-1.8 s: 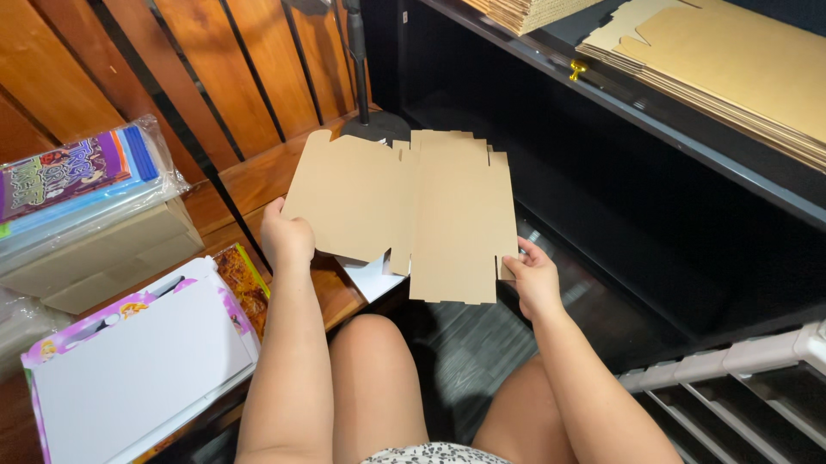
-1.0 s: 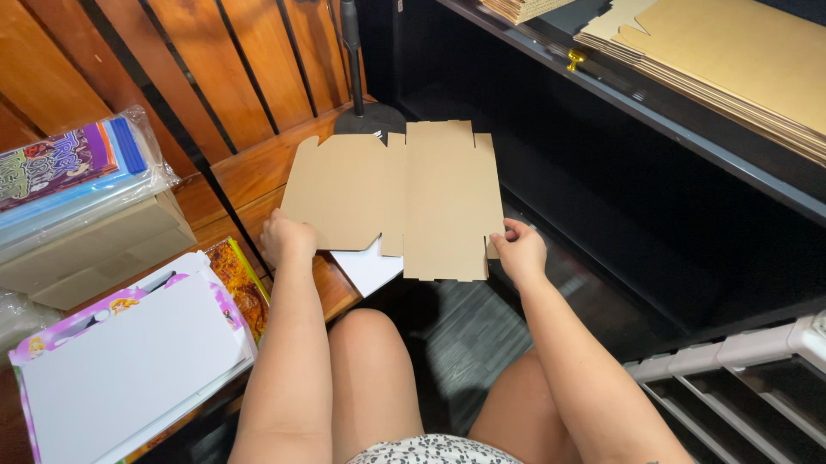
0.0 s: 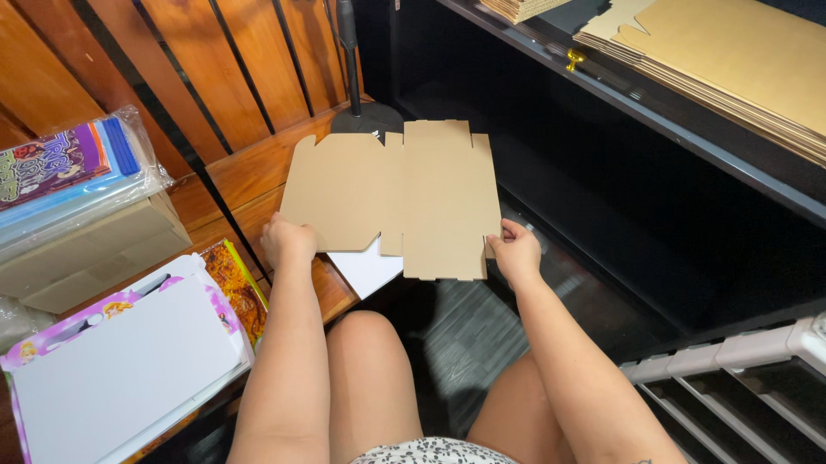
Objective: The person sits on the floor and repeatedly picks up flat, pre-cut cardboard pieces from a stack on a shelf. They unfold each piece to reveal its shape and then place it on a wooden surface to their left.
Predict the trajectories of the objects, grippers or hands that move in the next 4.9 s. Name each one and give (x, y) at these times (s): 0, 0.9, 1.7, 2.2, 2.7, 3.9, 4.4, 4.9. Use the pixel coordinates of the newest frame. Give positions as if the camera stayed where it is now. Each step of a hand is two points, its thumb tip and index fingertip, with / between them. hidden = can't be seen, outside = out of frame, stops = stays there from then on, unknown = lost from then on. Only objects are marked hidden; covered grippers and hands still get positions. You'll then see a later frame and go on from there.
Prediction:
die-cut brown cardboard box blank: (736, 57) (736, 57) (736, 57) (736, 57) (736, 57) (736, 57) (736, 57) (788, 51)
left hand: (301, 234)/(276, 222) (399, 210)/(395, 200) (394, 213)/(393, 204) (393, 212)/(391, 203) (393, 212)/(391, 203) (396, 212)/(392, 210) (543, 89)/(541, 96) (635, 77)/(619, 49)
right hand: (488, 242)/(502, 227) (420, 241)/(427, 223) (422, 239)/(429, 221) (423, 238)/(430, 221) (424, 237)/(430, 221) (463, 241)/(465, 227) (823, 138)/outside (792, 133)/(804, 122)

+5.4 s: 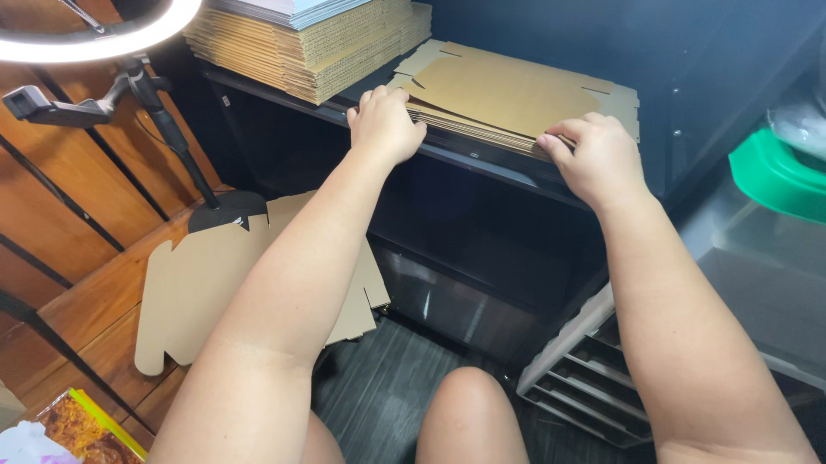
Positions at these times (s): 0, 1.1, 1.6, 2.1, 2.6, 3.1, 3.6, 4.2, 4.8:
die-cut brown cardboard box blank: (514, 90) (516, 97) (508, 122) (500, 127) (482, 135) (313, 185) (229, 250) (247, 278) (254, 286)
left hand: (422, 129)/(408, 104) (421, 139)/(394, 75) (417, 159)/(449, 121) (416, 153)/(452, 137) (421, 209)/(435, 185) (304, 270)/(308, 250) (169, 312)/(166, 307) (115, 327)/(106, 324) (137, 354)/(91, 357)
right hand: (544, 142)/(552, 138) (629, 142)/(619, 133) (551, 189)/(540, 183) (497, 174)/(483, 156) (468, 188)/(470, 168) (336, 252)/(350, 202) (322, 273)/(317, 241) (369, 271)/(363, 249) (369, 289)/(371, 276)

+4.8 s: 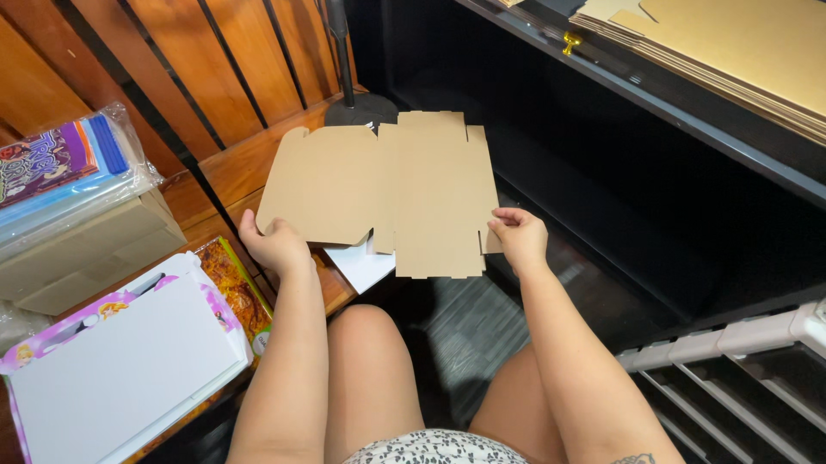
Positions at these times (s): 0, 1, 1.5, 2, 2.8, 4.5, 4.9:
die-cut brown cardboard box blank: (736, 39) (736, 39) (736, 39) (736, 39) (736, 39) (769, 39) (799, 42)
left hand: (280, 221)/(246, 212) (305, 224)/(268, 216) (308, 225)/(267, 217) (309, 227)/(269, 218) (312, 223)/(267, 209) (710, 55)/(672, 41) (692, 58)/(665, 41)
right hand: (489, 225)/(495, 212) (489, 224)/(495, 211) (486, 224)/(496, 211) (484, 226)/(494, 213) (488, 219)/(499, 202) (804, 111)/outside (813, 116)/outside

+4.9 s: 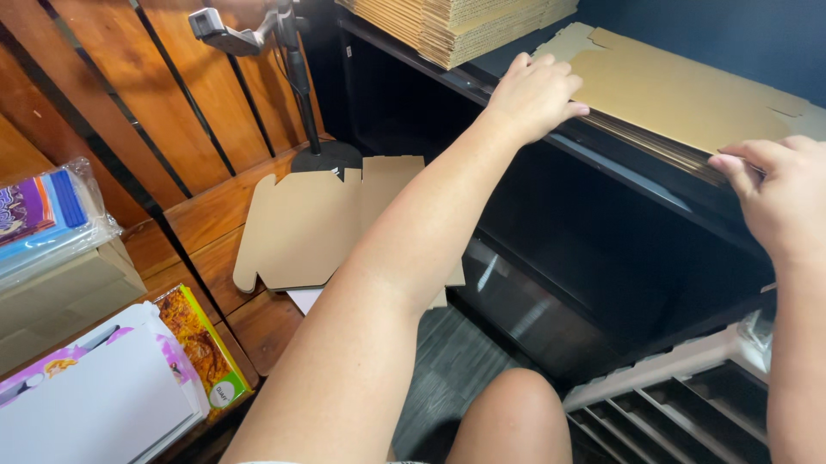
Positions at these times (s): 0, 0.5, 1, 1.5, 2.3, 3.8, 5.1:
die-cut brown cardboard box blank: (684, 101) (678, 104) (645, 119) (619, 142) (481, 234) (393, 250) (353, 242)
left hand: (600, 114)/(578, 100) (575, 107)/(570, 72) (632, 157)/(610, 160) (562, 154)/(555, 137) (405, 238)/(419, 209) (460, 280)/(463, 268) (240, 281)/(218, 270)
right hand: (709, 159)/(723, 156) (721, 164)/(724, 168) (643, 188)/(651, 184) (816, 160)/(815, 151) (580, 280)/(565, 264) (448, 270)/(443, 266) (447, 280)/(463, 256)

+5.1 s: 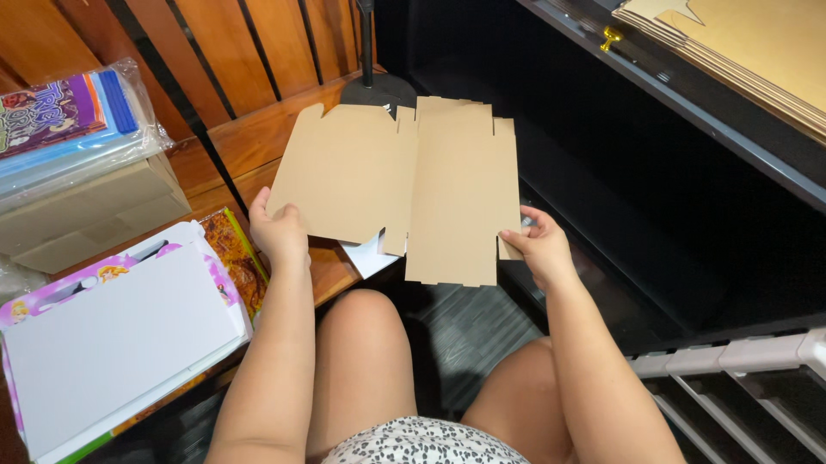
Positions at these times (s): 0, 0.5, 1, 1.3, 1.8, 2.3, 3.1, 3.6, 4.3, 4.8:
left hand: (289, 209)/(267, 195) (304, 209)/(281, 191) (315, 207)/(286, 189) (317, 206)/(289, 190) (316, 206)/(288, 192) (317, 206)/(286, 188) (390, 194)/(388, 190) stops
right hand: (499, 236)/(518, 212) (499, 225)/(509, 209) (501, 227)/(514, 210) (498, 227)/(514, 211) (496, 231)/(511, 217) (491, 233)/(507, 217) (436, 217)/(441, 202) (438, 217)/(443, 206) stops

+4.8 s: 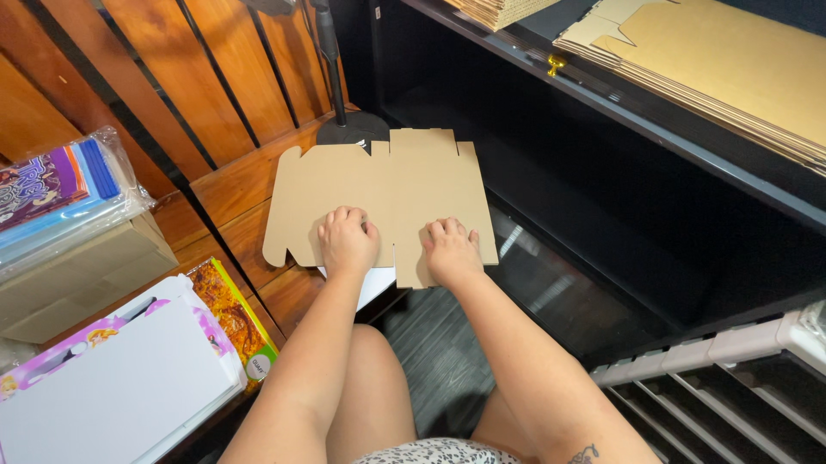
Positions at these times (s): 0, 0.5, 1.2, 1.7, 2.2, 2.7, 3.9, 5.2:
die-cut brown cardboard box blank: (382, 206) (383, 206) (382, 206) (383, 206) (382, 205) (382, 205) (399, 201) (399, 201)
die-cut brown cardboard box blank: (720, 64) (720, 64) (720, 64) (720, 64) (720, 64) (720, 64) (720, 64) (722, 46)
left hand: (371, 227)/(368, 220) (371, 227)/(368, 221) (370, 227)/(368, 222) (370, 226)/(368, 220) (371, 225)/(367, 219) (369, 225)/(367, 219) (569, 101)/(561, 90) (624, 84)/(625, 26)
right hand: (422, 243)/(427, 232) (422, 243)/(427, 233) (423, 244)/(427, 232) (422, 243)/(427, 232) (421, 242)/(426, 231) (421, 242)/(426, 231) (803, 138)/(822, 129) outside

